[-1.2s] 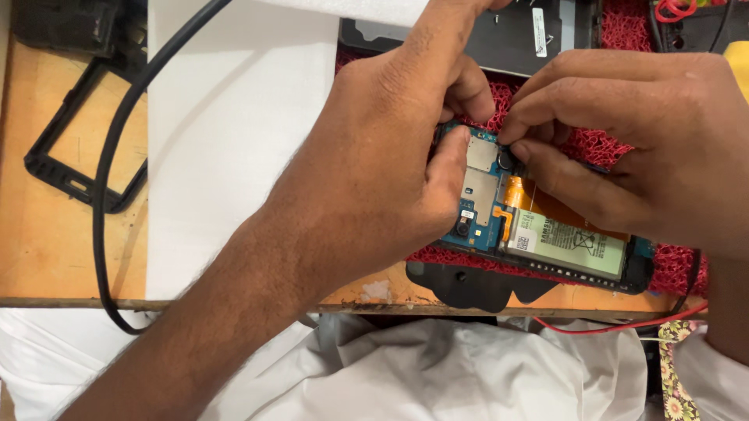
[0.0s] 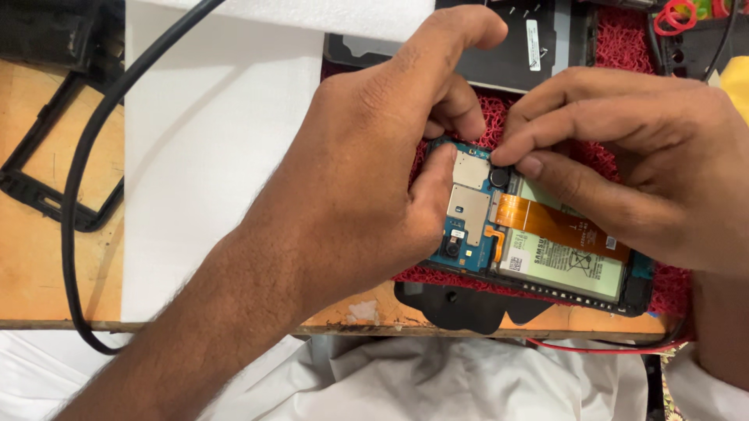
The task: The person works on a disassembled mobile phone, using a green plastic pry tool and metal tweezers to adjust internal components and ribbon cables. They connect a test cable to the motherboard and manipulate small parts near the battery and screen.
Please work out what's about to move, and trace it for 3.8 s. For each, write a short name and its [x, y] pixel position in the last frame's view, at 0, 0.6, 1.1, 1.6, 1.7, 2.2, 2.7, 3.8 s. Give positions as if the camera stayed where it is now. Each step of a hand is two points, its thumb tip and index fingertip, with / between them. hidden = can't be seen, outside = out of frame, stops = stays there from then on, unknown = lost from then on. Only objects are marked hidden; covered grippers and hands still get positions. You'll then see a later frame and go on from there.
thin blue antenna cable: hidden [585, 182] [532, 163] [505, 160] [505, 158] hidden hidden hidden
left hand: [440, 147]/[501, 29] [439, 158]/[502, 65] [452, 165]/[505, 85] [456, 176]/[505, 89] [457, 175]/[505, 90] [459, 174]/[504, 88] [454, 174]/[502, 86] [442, 188]/[484, 163]
right hand: [530, 163]/[505, 158] [536, 190]/[504, 163] [524, 177]/[519, 140] [518, 164]/[509, 141] [520, 164]/[508, 140] [528, 171]/[508, 152] [538, 180]/[504, 161] [548, 168]/[521, 153]

